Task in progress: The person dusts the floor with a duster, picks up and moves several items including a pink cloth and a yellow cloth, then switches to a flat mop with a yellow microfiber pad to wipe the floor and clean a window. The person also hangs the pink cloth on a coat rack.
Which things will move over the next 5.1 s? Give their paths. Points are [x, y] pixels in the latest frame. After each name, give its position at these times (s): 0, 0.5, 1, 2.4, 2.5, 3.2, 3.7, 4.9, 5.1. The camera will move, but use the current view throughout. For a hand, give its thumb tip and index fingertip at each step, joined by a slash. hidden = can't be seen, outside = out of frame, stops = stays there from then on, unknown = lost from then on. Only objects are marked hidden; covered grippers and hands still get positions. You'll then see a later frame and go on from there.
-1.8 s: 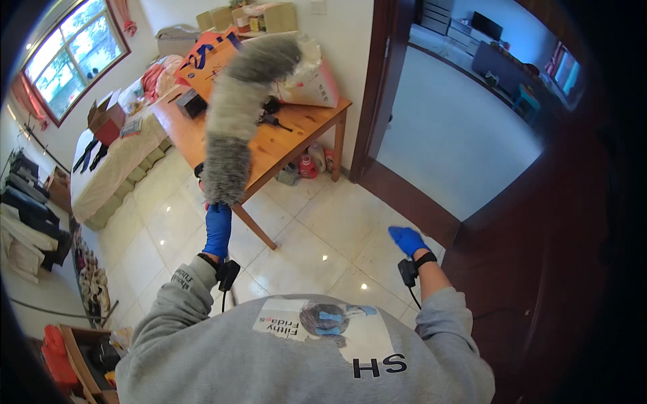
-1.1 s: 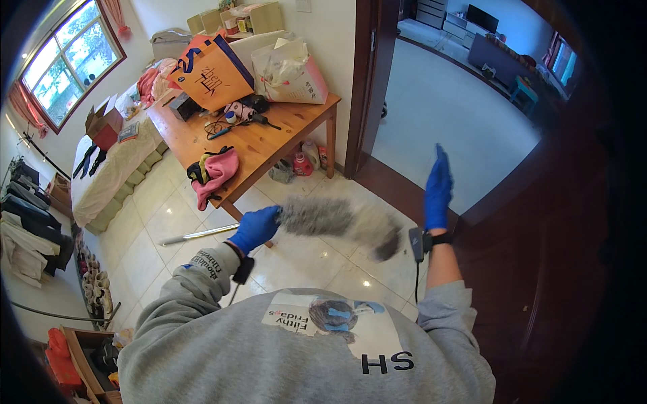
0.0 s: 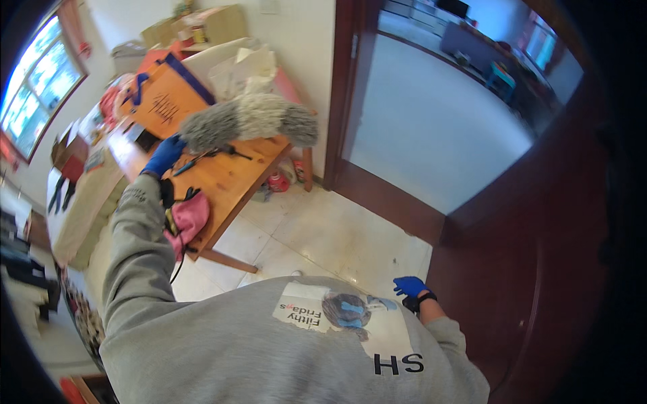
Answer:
grey and white fluffy duster: [238, 120] [236, 149] [266, 145] hidden hidden hidden hidden hidden hidden
left hand: [183, 145]/[185, 143] [185, 156]/[185, 153] [264, 124]/[270, 122] [428, 92]/[427, 95] [428, 90]/[426, 94] [468, 76]/[468, 79] [486, 83]/[485, 86] [557, 103]/[558, 103] [564, 106]/[564, 104]
right hand: [396, 283]/[392, 281] [401, 284]/[400, 289] [421, 255]/[417, 261] [483, 154]/[482, 157] [485, 151]/[483, 154] [499, 133]/[498, 135] [523, 132]/[522, 135] [555, 138]/[553, 140] [553, 140]/[552, 143]

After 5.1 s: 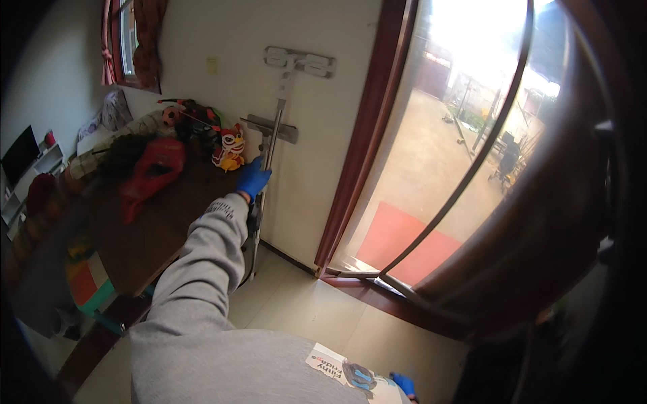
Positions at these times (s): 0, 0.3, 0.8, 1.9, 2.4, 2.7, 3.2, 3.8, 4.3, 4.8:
white flat mop with metal handle: [278, 119] [288, 117] [261, 113] hidden hidden hidden hidden hidden hidden hidden
left hand: [270, 171]/[262, 158] [280, 137]/[275, 130] [291, 130]/[292, 131] unknown
right hand: [386, 375]/[386, 371] [376, 379]/[375, 381] outside unknown

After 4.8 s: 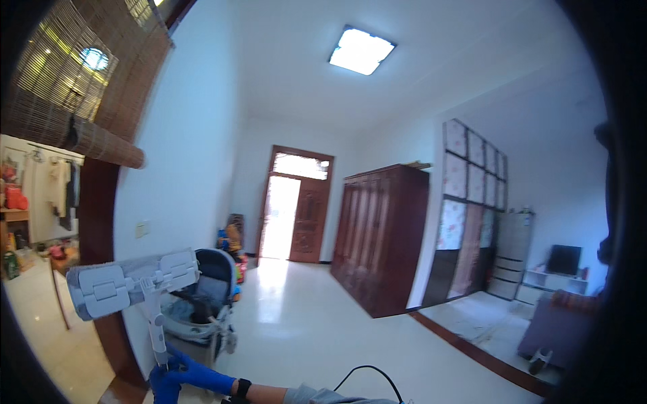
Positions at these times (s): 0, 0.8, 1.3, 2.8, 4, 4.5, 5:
white flat mop with metal handle: [158, 338] [210, 334] [169, 322] [167, 305] [58, 289] hidden hidden
left hand: [181, 372]/[178, 366] [187, 324]/[187, 300] [139, 298]/[145, 285] [163, 321]/[138, 297] [71, 300]/[74, 302] [14, 260]/[15, 263] unknown
right hand: [173, 370]/[169, 355] [190, 354]/[189, 354] [153, 346]/[152, 341] [151, 343]/[149, 342] [176, 361]/[172, 363] [145, 356]/[139, 357] [116, 351]/[117, 357]

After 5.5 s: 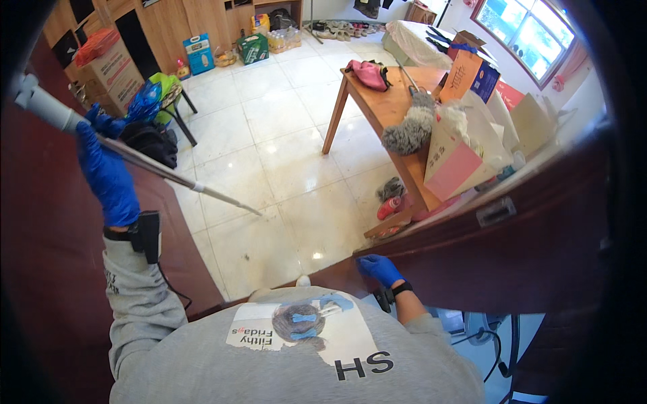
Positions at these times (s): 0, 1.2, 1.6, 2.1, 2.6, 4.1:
white flat mop with metal handle: [63, 117] outside outside outside outside outside
pink cloth with dark trim: [369, 76] [366, 79] [365, 26] [361, 11] [385, 3] [418, 7]
yellow cloth with dark backing: [377, 67] [365, 36] [362, 15] outside hidden outside
left hand: [82, 129]/[96, 112] outside outside outside outside outside
right hand: [362, 262]/[358, 261] [384, 85]/[390, 90] [393, 28]/[393, 32] [385, 16]/[385, 19] [394, 7]/[395, 9] [424, 12]/[424, 13]

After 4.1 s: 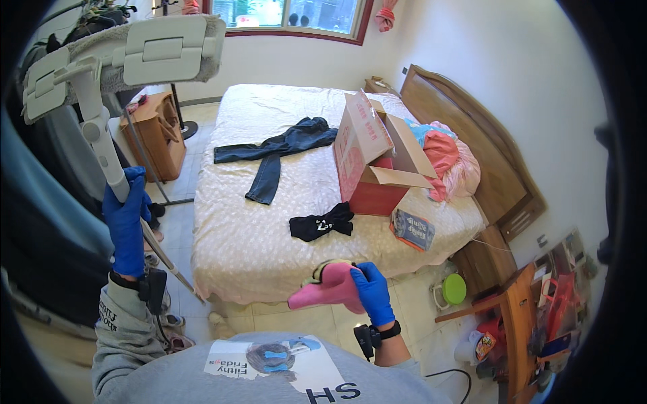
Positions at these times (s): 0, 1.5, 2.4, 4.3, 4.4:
white flat mop with metal handle: [111, 167] [170, 67] [164, 45] [184, 34] [185, 34]
pink cloth with dark trim: [330, 289] [276, 213] [220, 171] [212, 59] [212, 57]
yellow cloth with dark backing: [323, 269] [284, 193] hidden [212, 55] [211, 54]
left hand: [138, 179]/[137, 172] [178, 70]/[179, 68] [171, 47]/[173, 46] [189, 34]/[190, 33] [190, 35]/[192, 33]
right hand: [353, 271]/[354, 271] [300, 197]/[299, 202] [236, 159]/[237, 162] [220, 51]/[222, 51] [219, 50]/[221, 50]

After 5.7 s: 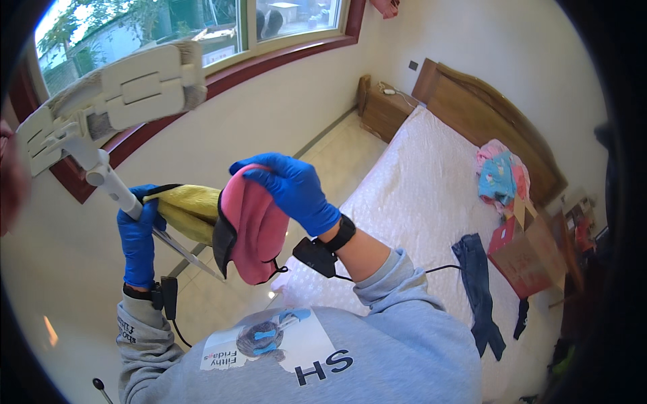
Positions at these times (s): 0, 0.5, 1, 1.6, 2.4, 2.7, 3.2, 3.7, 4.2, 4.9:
white flat mop with metal handle: [122, 197] [149, 182] [114, 192] [90, 259] [97, 245] [99, 236] [86, 240] [95, 309] [114, 360] [121, 382]
pink cloth with dark trim: [254, 224] [292, 235] [211, 186] [129, 209] [134, 216] [140, 221] [152, 238] [135, 303] [149, 327] [145, 346]
yellow cloth with dark backing: [190, 210] [173, 227] [157, 229] [142, 276] [152, 266] [152, 258] [139, 251] [131, 219] [86, 330] [96, 327]
left hand: [155, 200]/[155, 191] [161, 196]/[159, 191] [131, 204]/[125, 202] [109, 253]/[104, 249] [121, 244]/[116, 235] [125, 234]/[121, 227] [100, 231]/[99, 228] [107, 290]/[115, 291] [120, 332]/[127, 336] [124, 353]/[131, 354]
right hand: [249, 179]/[247, 169] [304, 189]/[299, 191] [204, 131]/[200, 133] [108, 163]/[108, 172] [106, 187]/[105, 194] [109, 211]/[104, 218] [136, 229]/[135, 223] [95, 190]/[91, 199] [54, 315]/[51, 316] [73, 316]/[72, 314]

